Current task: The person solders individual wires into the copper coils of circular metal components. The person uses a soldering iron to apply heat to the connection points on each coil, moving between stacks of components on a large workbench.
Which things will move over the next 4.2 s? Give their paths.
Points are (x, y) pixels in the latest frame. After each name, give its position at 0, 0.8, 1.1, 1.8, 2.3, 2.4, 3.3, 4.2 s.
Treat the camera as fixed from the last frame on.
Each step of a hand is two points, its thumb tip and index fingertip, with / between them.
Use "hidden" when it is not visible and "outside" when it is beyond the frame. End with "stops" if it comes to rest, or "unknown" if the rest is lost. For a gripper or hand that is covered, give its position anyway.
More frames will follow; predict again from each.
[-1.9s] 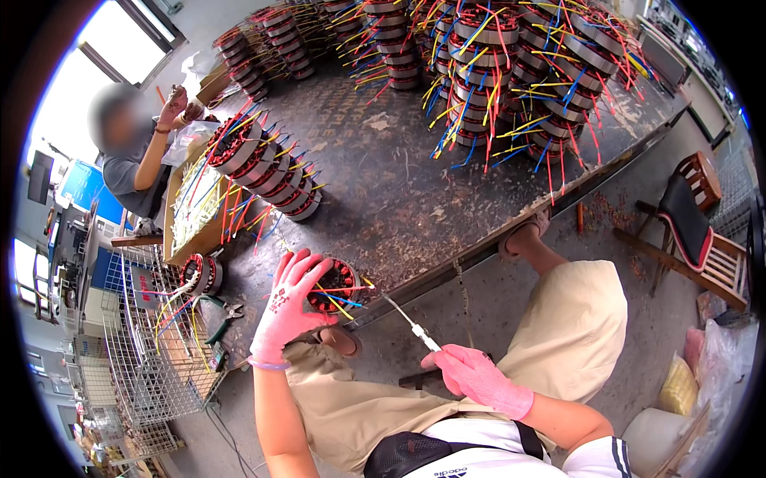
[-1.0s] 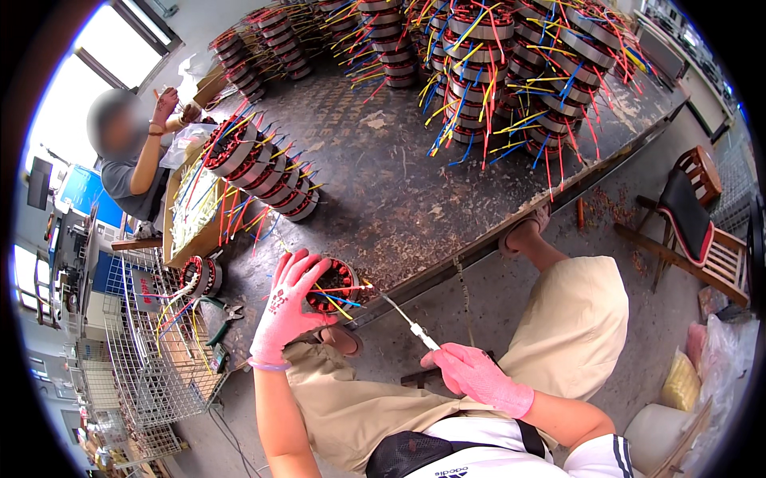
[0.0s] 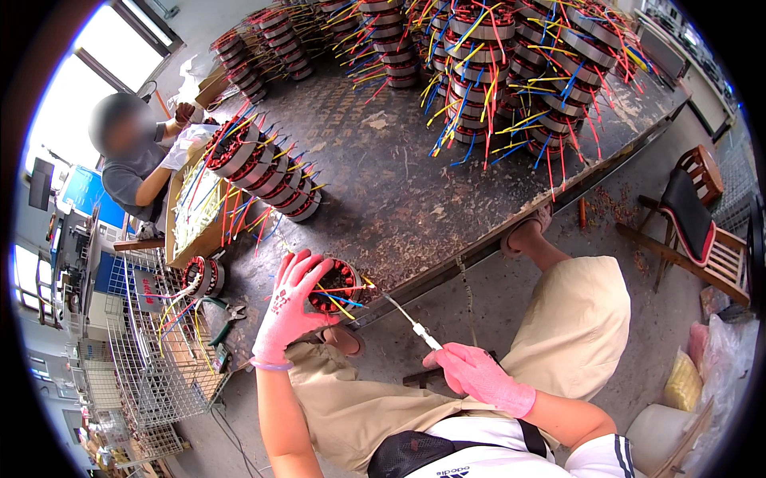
slim metal soldering torch with hose: (425, 335) (425, 335) (423, 336) (440, 327) (523, 295) (529, 291) (625, 247) (660, 257)
round stator coil with colored wires: (335, 288) (335, 287) (335, 287) (335, 288) (302, 359) (299, 374) (224, 132) (230, 134)
right hand: (440, 355)/(429, 368) (439, 355)/(429, 368) (438, 355)/(428, 368) (456, 348)/(440, 359) (543, 318)/(518, 333) (548, 314)/(521, 328) (634, 272)/(610, 270) (664, 282)/(640, 272)

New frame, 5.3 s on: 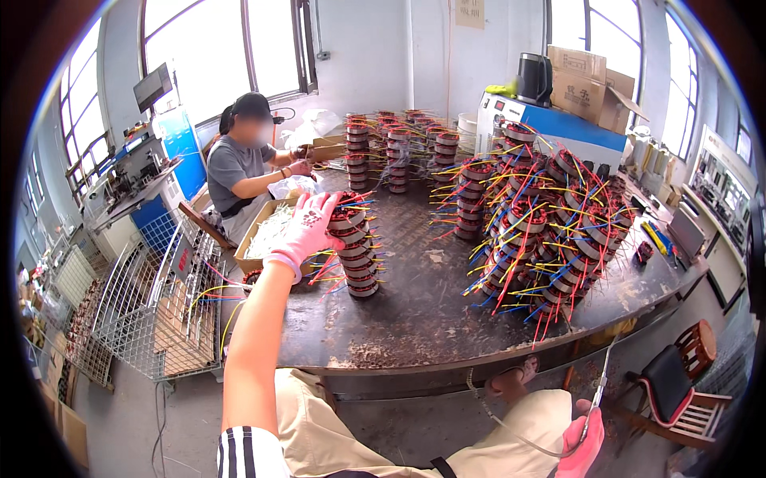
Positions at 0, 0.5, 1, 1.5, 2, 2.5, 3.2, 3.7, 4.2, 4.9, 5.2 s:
slim metal soldering torch with hose: (597, 394) (599, 387) (595, 381) (596, 383) (600, 383) (601, 383) (613, 389) (616, 387) (627, 376) (630, 360) (638, 371)
round stator coil with colored wires: (346, 207) (341, 207) (344, 210) (345, 214) (341, 207) (340, 207) (335, 209) (324, 211) (328, 205) (337, 194) (343, 193)
stack of wired stator coils: (357, 253) (357, 253) (357, 253) (357, 253) (357, 253) (357, 253) (349, 255) (340, 251) (343, 246) (348, 239) (356, 239)
left hand: (342, 246)/(338, 192) (337, 233)/(339, 190) (344, 233)/(335, 191) (356, 229)/(339, 194) (351, 227)/(342, 187) (346, 227)/(340, 190) (367, 294)/(339, 281) (373, 283)/(331, 278) (369, 283)/(347, 265) (356, 281)/(348, 256) (371, 290)/(339, 270)
right hand: (598, 408)/(581, 408) (600, 403)/(581, 400) (596, 398)/(576, 394) (597, 400)/(578, 397) (600, 400)/(582, 396) (602, 400)/(583, 395) (613, 405)/(595, 399) (616, 402)/(599, 394) (627, 391)/(610, 386) (618, 380)/(616, 370) (636, 386)/(622, 375)

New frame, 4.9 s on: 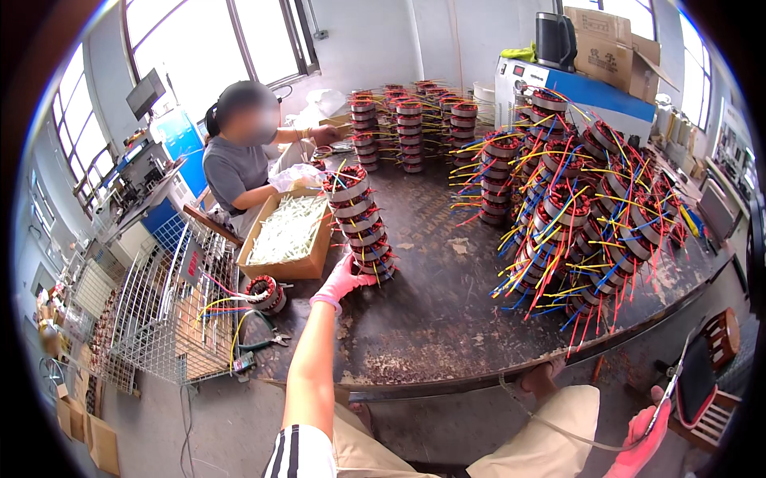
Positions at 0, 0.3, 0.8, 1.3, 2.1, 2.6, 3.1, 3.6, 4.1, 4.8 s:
slim metal soldering torch with hose: (671, 384) (677, 391) (672, 393) (676, 388) (683, 381) (678, 385) (679, 390) (680, 391) (680, 388) (652, 351)
left hand: (376, 280)/(367, 251) (392, 290)/(357, 268) (399, 259)/(354, 267) (396, 263)/(351, 261) (372, 287)/(351, 260) (370, 237)/(315, 225) (366, 252)/(319, 236) (374, 235)/(338, 218) (369, 242)/(360, 222) (370, 243)/(361, 219)
right hand: (656, 407)/(656, 392) (672, 409)/(660, 394) (667, 412)/(655, 398) (671, 406)/(661, 390) (677, 404)/(670, 385) (672, 406)/(663, 387) (673, 410)/(664, 392) (674, 411)/(665, 392) (675, 407)/(665, 390) (660, 361)/(630, 366)

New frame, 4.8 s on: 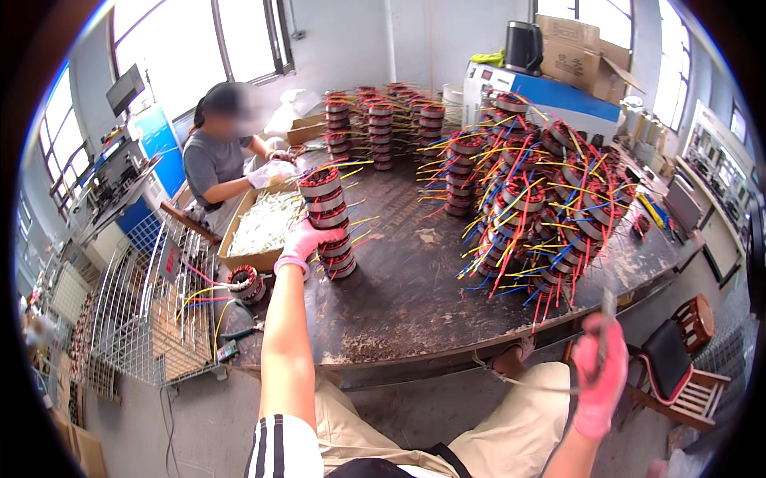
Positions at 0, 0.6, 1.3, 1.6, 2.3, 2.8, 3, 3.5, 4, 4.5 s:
slim metal soldering torch with hose: (607, 313) (376, 206) (358, 203) (364, 205) (565, 247) (647, 300) (652, 303) (657, 306) (653, 309) (654, 314)
left hand: (341, 233)/(331, 211) (342, 236)/(327, 217) (337, 242)/(331, 223) (337, 247)/(331, 224) (337, 243)/(332, 218) (331, 246)/(324, 219) (331, 245)/(321, 222) (333, 250)/(318, 218) (318, 253)/(292, 220) (336, 259)/(332, 271)
right hand: (616, 321)/(588, 327) (377, 209)/(364, 216) (359, 209)/(344, 211) (364, 210)/(349, 216) (580, 269)/(553, 285) (655, 317)/(632, 321) (658, 320)/(637, 321) (660, 324)/(641, 322) (658, 326)/(639, 323) (656, 334)/(638, 326)

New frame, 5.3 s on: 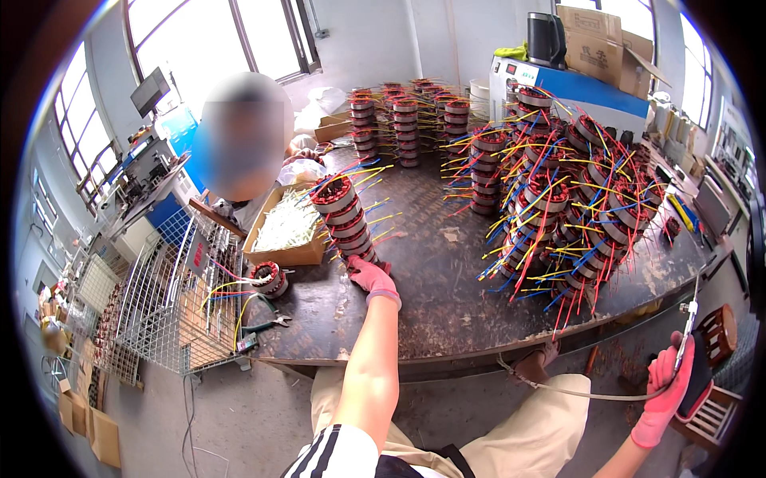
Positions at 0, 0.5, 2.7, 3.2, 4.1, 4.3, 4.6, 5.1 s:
slim metal soldering torch with hose: (689, 323) (701, 311) hidden (688, 309) (676, 397) (672, 382) (661, 366) (652, 360)
round stator coil with colored wires: (333, 194) (335, 185) (348, 125) (355, 119) stops
stack of wired stator coils: (349, 233) (351, 222) (355, 154) stops
left hand: (349, 255)/(355, 261) (349, 241)/(355, 250) (349, 177)/(357, 183) (361, 226)/(371, 221) (355, 319)/(358, 297) (426, 304)/(425, 286) (501, 266)/(493, 251) (514, 268)/(515, 271)
right hand: (690, 343)/(674, 333) (701, 329)/(686, 321) (732, 340)/(733, 335) (687, 319)/(677, 309) (674, 412)/(658, 389) (670, 400)/(652, 381) (659, 381)/(643, 367) (651, 376)/(635, 363)

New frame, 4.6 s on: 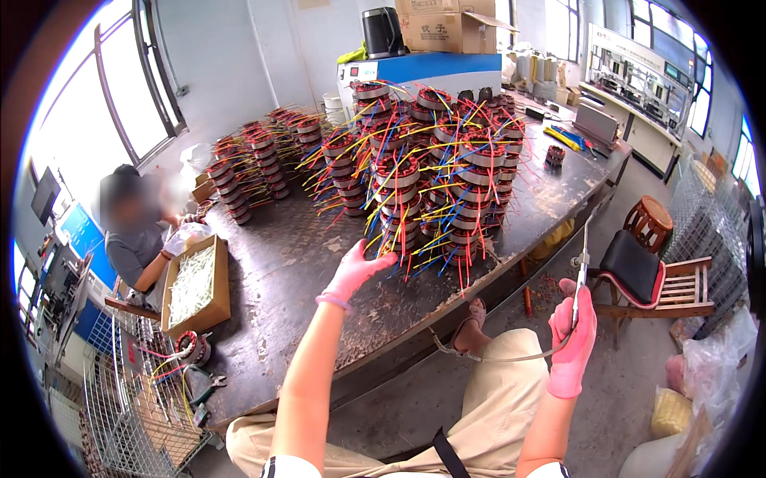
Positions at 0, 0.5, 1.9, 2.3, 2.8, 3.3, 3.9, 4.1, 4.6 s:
slim metal soldering torch with hose: (582, 274) (570, 273) (584, 296) (579, 300) (568, 303) (571, 314) (463, 348) (401, 370) (345, 378)
stack of stator coils with long wires: (399, 220) (400, 225) (394, 248) (398, 262) stops
round stator coil with colored wires: (395, 173) (397, 175) (388, 200) (395, 213) (390, 212) (390, 214) (278, 305) (280, 338) (280, 356)
left hand: (388, 254)/(379, 244) (404, 252)/(407, 254) (375, 283)/(379, 282) (378, 294)/(381, 294) (329, 294)/(327, 276) (410, 232)/(375, 186) (296, 344)/(270, 284) (294, 371)/(269, 324) (288, 382)/(270, 342)
right hand: (587, 287)/(563, 283) (577, 287)/(555, 284) (589, 311)/(564, 309) (584, 316)/(558, 314) (570, 317)/(546, 316) (574, 328)/(548, 327) (473, 374)/(451, 383) (412, 392)/(395, 402) (356, 388)/(358, 403)

